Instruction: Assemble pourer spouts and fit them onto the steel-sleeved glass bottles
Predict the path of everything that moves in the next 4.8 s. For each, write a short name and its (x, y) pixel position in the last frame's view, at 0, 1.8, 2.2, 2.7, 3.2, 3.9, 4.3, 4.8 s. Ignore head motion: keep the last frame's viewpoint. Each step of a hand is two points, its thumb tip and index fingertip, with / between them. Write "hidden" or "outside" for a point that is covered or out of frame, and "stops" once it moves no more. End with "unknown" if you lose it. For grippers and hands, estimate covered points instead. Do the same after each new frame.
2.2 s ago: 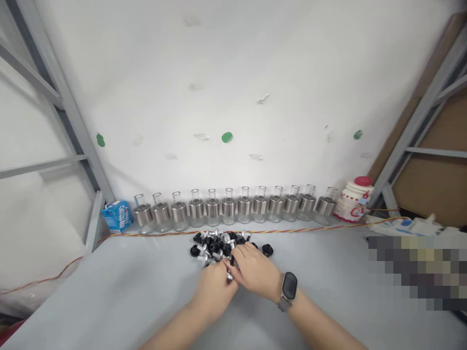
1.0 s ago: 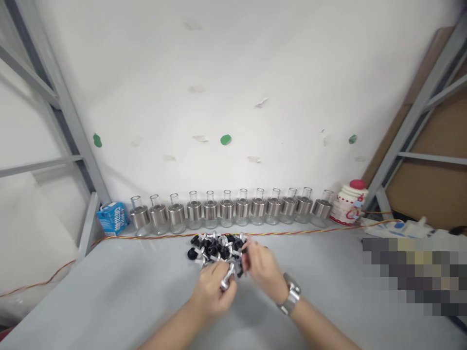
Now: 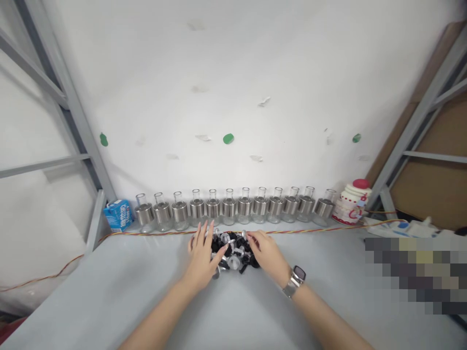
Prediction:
steel-sleeved glass bottle: (324, 208) (324, 208) (324, 208) (322, 210) (320, 214) (222, 292) (200, 261) (191, 252)
left hand: (222, 246)/(215, 223) (146, 214)/(131, 206) (184, 231)/(180, 217) (204, 234)/(203, 224) (200, 232)/(201, 223) (234, 280)/(242, 265) (209, 242)/(211, 234) (210, 263)/(202, 243)
right hand: (249, 236)/(245, 236) (272, 222)/(267, 219) (322, 204)/(328, 200) unknown

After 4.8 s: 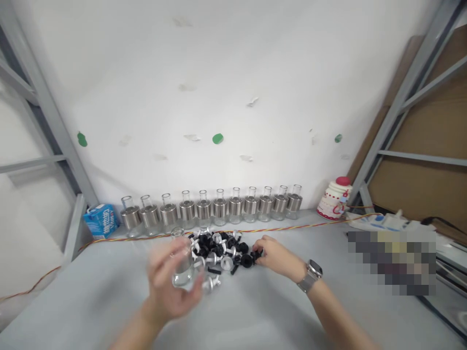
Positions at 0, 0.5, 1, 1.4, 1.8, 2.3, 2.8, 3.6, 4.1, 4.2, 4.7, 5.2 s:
black pourer stopper: (258, 253) (259, 246) (236, 250) (209, 254) (212, 256) (215, 257) (218, 260) (218, 261) (217, 266) (216, 265) (217, 257) (221, 260)
silver pourer spout: hidden hidden hidden hidden (226, 255) (235, 241) (239, 248) (236, 254) (229, 259) (228, 259) (236, 252) (232, 255)
left hand: (200, 267)/(190, 247) (225, 282)/(225, 283) (229, 264)/(236, 260) (208, 243)/(219, 242) (212, 246)/(222, 247) (225, 262)/(222, 245) (228, 266)/(224, 250) (217, 254)/(226, 257) (221, 252)/(222, 267) (221, 251)/(223, 264) (224, 265)/(219, 248) (220, 254)/(223, 252)
right hand: (260, 259)/(254, 253) (256, 250)/(258, 249) (228, 277)/(230, 270) (231, 258)/(230, 254) (229, 267)/(225, 258) (239, 243)/(237, 228) (242, 242)/(236, 241) (238, 244)/(233, 246) (232, 255)/(234, 254) (232, 257)/(234, 256) (238, 247)/(242, 248) (237, 249)/(241, 252)

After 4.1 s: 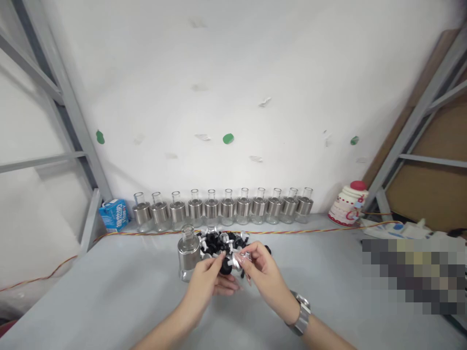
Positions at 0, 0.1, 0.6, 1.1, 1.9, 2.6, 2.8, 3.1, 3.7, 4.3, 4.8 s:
silver pourer spout: (237, 260) (236, 259) (245, 253) (241, 256) (237, 263) (238, 264) (238, 265) (230, 271) (239, 258) (235, 262) (237, 263)
left hand: (230, 251)/(230, 266) (230, 251)/(231, 264) (233, 265)/(227, 248) (228, 253)/(231, 252) (226, 253)/(227, 269) (226, 257)/(228, 270) (228, 257)/(228, 273) (227, 252)/(230, 262) (236, 270)/(235, 251) (234, 272)/(234, 253) (233, 274)/(234, 253)
right hand: (241, 256)/(243, 255) (241, 258)/(243, 257) (247, 247)/(250, 249) (246, 250)/(250, 253) (242, 262)/(243, 263) (241, 264)/(244, 266) (242, 262)/(244, 266) (235, 270)/(237, 273) (246, 251)/(247, 255) (242, 257)/(243, 258) (240, 258)/(245, 256)

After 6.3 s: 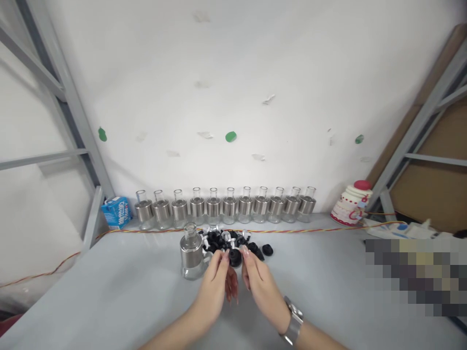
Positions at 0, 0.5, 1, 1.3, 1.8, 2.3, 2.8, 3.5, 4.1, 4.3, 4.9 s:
black pourer stopper: (234, 258) (233, 264) (235, 265) (235, 263) (232, 259) (234, 272) (230, 262) (221, 254) hidden hidden hidden
silver pourer spout: hidden hidden hidden hidden (232, 253) (233, 266) (230, 253) (220, 246) (217, 256) (217, 259) (221, 258)
left hand: (230, 255)/(233, 267) (232, 258)/(237, 270) (231, 259)/(237, 267) (231, 258)/(237, 271) (232, 264)/(237, 264) (239, 278)/(237, 271) (236, 264)/(234, 263) (229, 249)/(230, 247) (234, 254)/(235, 262) (236, 257)/(236, 267) (236, 261)/(237, 255)
right hand: (244, 252)/(234, 263) (236, 258)/(227, 259) (235, 259)/(229, 259) (236, 255)/(231, 264) (235, 268)/(229, 249) (240, 280)/(227, 255) (240, 274)/(232, 239) (257, 257)/(252, 258) (248, 255)/(244, 256) (247, 254)/(241, 252) (247, 256)/(245, 256)

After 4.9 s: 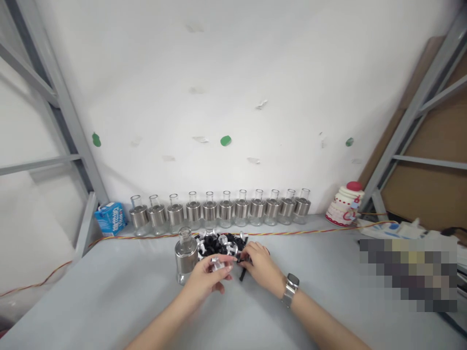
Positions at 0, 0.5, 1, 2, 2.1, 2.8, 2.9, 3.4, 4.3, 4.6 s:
black pourer stopper: hidden hidden (220, 277) (226, 286) (225, 287) (219, 282) (218, 282) (214, 278) (213, 273) (214, 274)
silver pourer spout: (217, 263) (221, 263) (229, 270) (230, 277) (229, 277) (227, 283) (225, 283) (215, 268) (213, 263) (215, 263)
small metal spout cap: hidden (244, 251) (238, 252) (233, 261) hidden hidden hidden hidden hidden hidden
left hand: (232, 266)/(233, 259) (232, 263)/(231, 254) (239, 272)/(236, 271) (227, 258)/(240, 275) (223, 254)/(238, 278) (230, 260)/(234, 274) (227, 257)/(233, 274) (216, 246)/(221, 266) (207, 241)/(222, 262) (211, 243)/(224, 264)
right hand: (243, 260)/(242, 260) (247, 250)/(244, 250) (243, 249)/(240, 247) (242, 270)/(231, 261) (239, 283)/(228, 263) (229, 290)/(225, 278) (229, 293)/(224, 273) (250, 264)/(241, 264) (244, 274)/(241, 274) (247, 263)/(242, 260)

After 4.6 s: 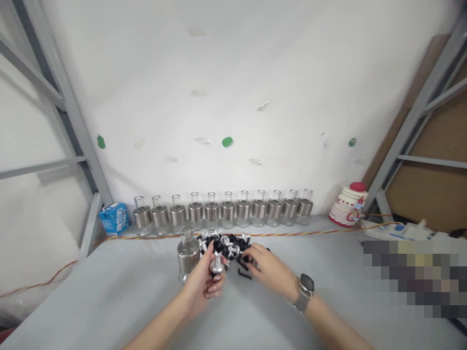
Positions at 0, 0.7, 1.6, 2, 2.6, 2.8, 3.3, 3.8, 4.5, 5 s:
black pourer stopper: (216, 274) hidden hidden hidden hidden hidden hidden (222, 285) (227, 296) hidden
silver pourer spout: (217, 263) (221, 268) (222, 265) (227, 264) (231, 265) (235, 267) (235, 276) (227, 274) (233, 283) (232, 276)
small metal spout cap: hidden hidden (247, 253) (244, 250) (240, 254) (240, 254) (238, 263) (239, 257) (239, 272) (236, 266)
left hand: (213, 244)/(226, 264) (225, 252)/(225, 262) (235, 265)/(228, 267) (238, 268)/(232, 268) (237, 267)/(238, 268) (241, 273)/(243, 271) (237, 269)/(240, 274) (226, 255)/(234, 278) (238, 273)/(243, 285) (240, 284)/(241, 287)
right hand: (249, 264)/(244, 261) (241, 265)/(245, 267) (249, 247)/(244, 254) (249, 248)/(245, 248) (245, 256)/(239, 254) (245, 255)/(241, 253) (240, 261)/(241, 262) (244, 257)/(245, 257) (241, 270)/(245, 261) (237, 265)/(242, 276)

